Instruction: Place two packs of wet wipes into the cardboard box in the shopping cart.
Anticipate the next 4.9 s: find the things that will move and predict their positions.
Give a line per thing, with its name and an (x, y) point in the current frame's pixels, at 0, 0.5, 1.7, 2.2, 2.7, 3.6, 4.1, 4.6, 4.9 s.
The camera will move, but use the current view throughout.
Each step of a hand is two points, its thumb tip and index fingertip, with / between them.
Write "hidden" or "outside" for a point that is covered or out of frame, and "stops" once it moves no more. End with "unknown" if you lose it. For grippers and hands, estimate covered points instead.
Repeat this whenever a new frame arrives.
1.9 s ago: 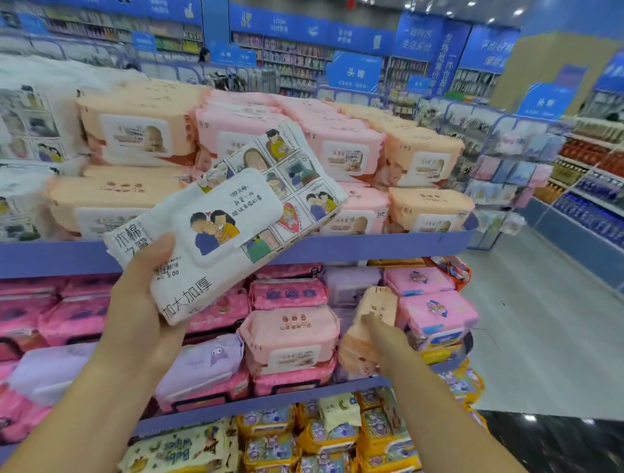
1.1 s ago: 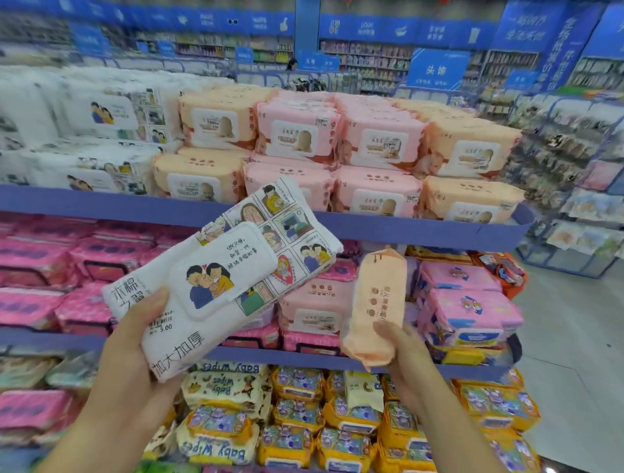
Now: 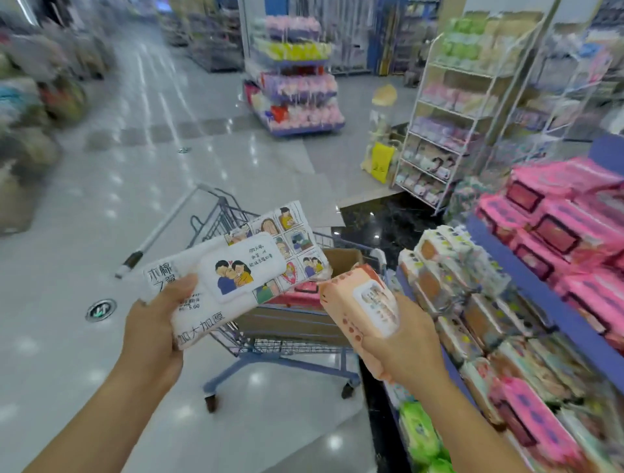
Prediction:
white cartoon-print wipes pack: (234, 273) (240, 215) (300, 247) (338, 286) (340, 305) (345, 321) (346, 309) stops
peach wipes pack: (361, 312) (306, 274) (266, 314) stops
left hand: (195, 278)/(198, 264) (220, 223)/(219, 218) (290, 245)/(289, 247) (325, 295)/(322, 301) (327, 291)/(327, 295) (312, 332)/(328, 321) (317, 287)/(317, 285) (378, 250)/(382, 256) (478, 304)/(475, 308)
right hand: (359, 332)/(375, 300) (304, 275)/(311, 262) (308, 241)/(308, 251) (327, 277)/(344, 276) (334, 301)/(344, 295) (340, 302)/(340, 299) (334, 274)/(340, 280) (406, 266)/(410, 275) (531, 344)/(530, 362)

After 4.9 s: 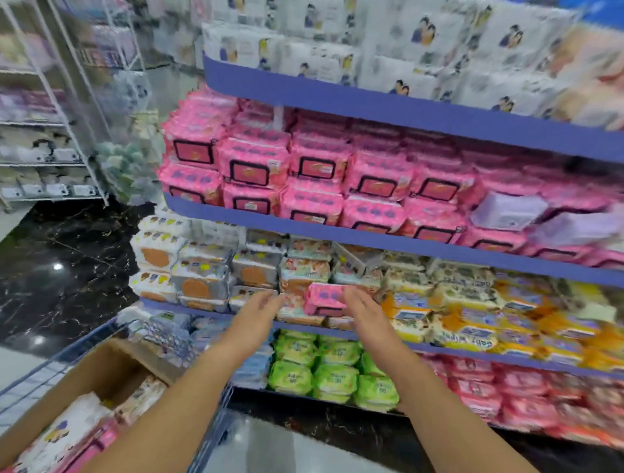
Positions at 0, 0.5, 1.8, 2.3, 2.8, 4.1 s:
pink wipes pack with black-rimmed lid: (330, 299) (334, 296) (259, 339) outside outside outside
silver wipes pack with brown lid: (357, 258) (357, 258) (315, 280) (158, 380) outside outside
left hand: (282, 289)/(275, 288) (327, 290)/(324, 282) (258, 333)/(237, 331) outside outside outside
right hand: (342, 284)/(339, 289) (388, 259)/(391, 261) (319, 306)/(327, 283) (176, 409)/(180, 367) outside/(103, 447) outside

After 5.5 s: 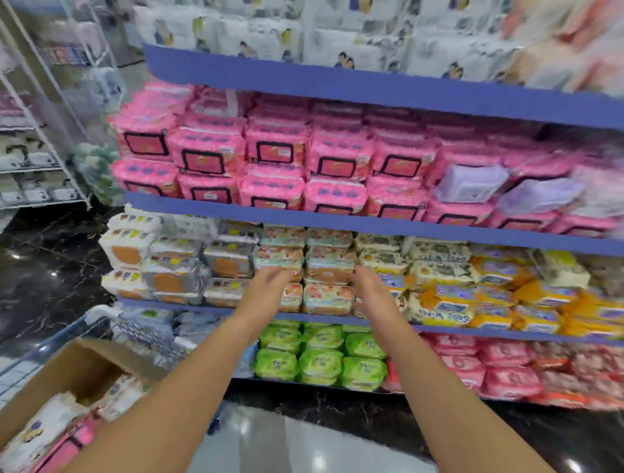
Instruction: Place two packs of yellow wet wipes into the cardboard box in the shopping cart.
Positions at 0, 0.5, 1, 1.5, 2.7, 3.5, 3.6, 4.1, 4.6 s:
yellow wipes pack with blue label: (392, 284) (392, 284) (396, 277) (390, 284) (122, 446) outside outside outside outside
yellow wipes pack with blue label: (449, 296) (449, 296) (446, 295) (435, 308) (217, 369) (112, 402) (115, 405) (26, 440) (26, 445)
left hand: (295, 265)/(288, 263) (386, 263)/(374, 264) (397, 287)/(382, 273) (387, 292)/(378, 279) (131, 446)/(117, 446) outside outside outside outside
right hand: (359, 266)/(357, 266) (459, 270)/(459, 274) (456, 286)/(465, 278) (460, 303)/(455, 285) (205, 376)/(212, 367) (81, 410)/(91, 400) (80, 414)/(97, 401) (3, 439)/(25, 406) (16, 454)/(35, 431)

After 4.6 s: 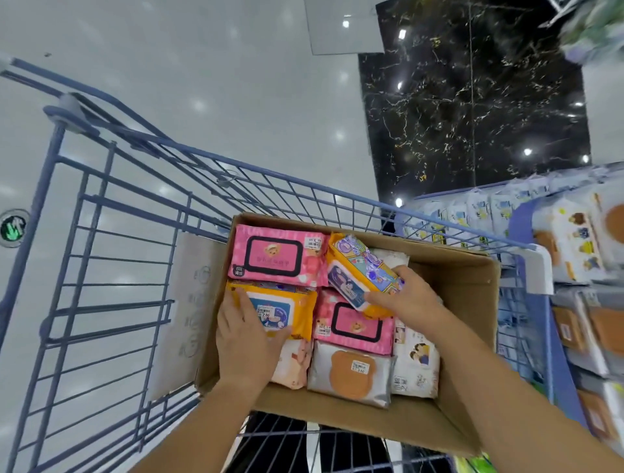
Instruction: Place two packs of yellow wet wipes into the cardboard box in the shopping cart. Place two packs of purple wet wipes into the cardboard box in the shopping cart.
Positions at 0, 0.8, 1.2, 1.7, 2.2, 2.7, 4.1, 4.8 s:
yellow wipes pack with blue label: (361, 274) (368, 267) stops
left hand: (292, 322)/(236, 285) (294, 313)/(254, 277) (422, 339)/(405, 312) outside unknown
right hand: (365, 298)/(381, 286) (375, 271)/(398, 280) (480, 359)/(461, 349) outside unknown

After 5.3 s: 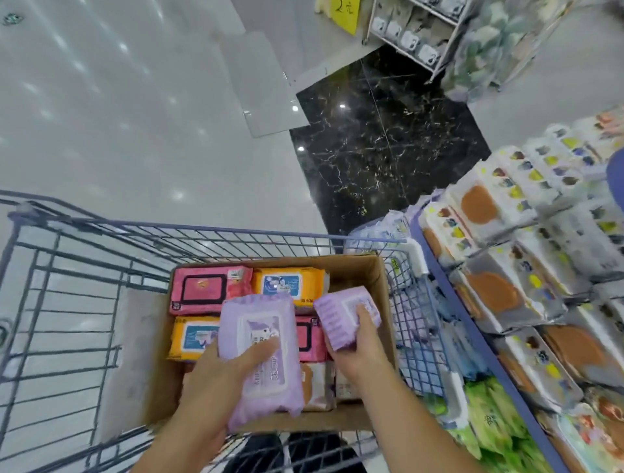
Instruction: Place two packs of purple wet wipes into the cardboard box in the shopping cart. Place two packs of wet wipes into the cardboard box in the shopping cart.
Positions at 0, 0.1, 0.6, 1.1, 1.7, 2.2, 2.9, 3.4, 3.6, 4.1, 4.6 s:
purple wipes pack: (260, 357) (266, 344) (297, 330) (304, 320) (337, 303) (359, 293) (357, 279) (348, 282) stops
purple wipes pack: (347, 316) (345, 305) (347, 285) (340, 284) (356, 270) hidden hidden hidden hidden hidden hidden
left hand: (280, 347)/(268, 332) (285, 335)/(273, 324) (316, 331)/(299, 309) (325, 345)/(310, 301) (356, 294)/(334, 282) (370, 295)/(362, 289) (347, 280)/(351, 265) (311, 285)/(302, 274) (310, 304)/(306, 284) outside unknown
right hand: (356, 307)/(331, 314) (356, 298)/(334, 297) (341, 278)/(329, 291) (348, 288)/(331, 289) (361, 299)/(343, 302) (355, 301)/(339, 300) (335, 287)/(342, 290) (355, 308)/(349, 307) (373, 327)/(366, 313) outside unknown

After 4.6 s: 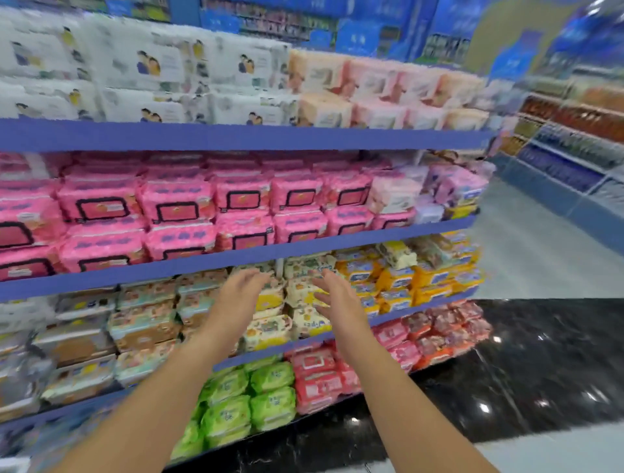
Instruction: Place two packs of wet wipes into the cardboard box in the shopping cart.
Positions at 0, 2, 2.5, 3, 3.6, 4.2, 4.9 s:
cream baby wipes pack with yellow lid: (397, 255) (422, 251) (414, 278) (367, 419) outside hidden outside
green-orange wipes pack with brown lid: (436, 251) (452, 238) (436, 254) (372, 329) outside outside outside
left hand: (263, 269)/(263, 267) (418, 248)/(415, 253) (419, 286)/(411, 294) (384, 414)/(354, 439) outside unknown
right hand: (326, 273)/(320, 271) (446, 250)/(446, 242) (433, 272)/(426, 253) (379, 351)/(348, 311) outside outside outside

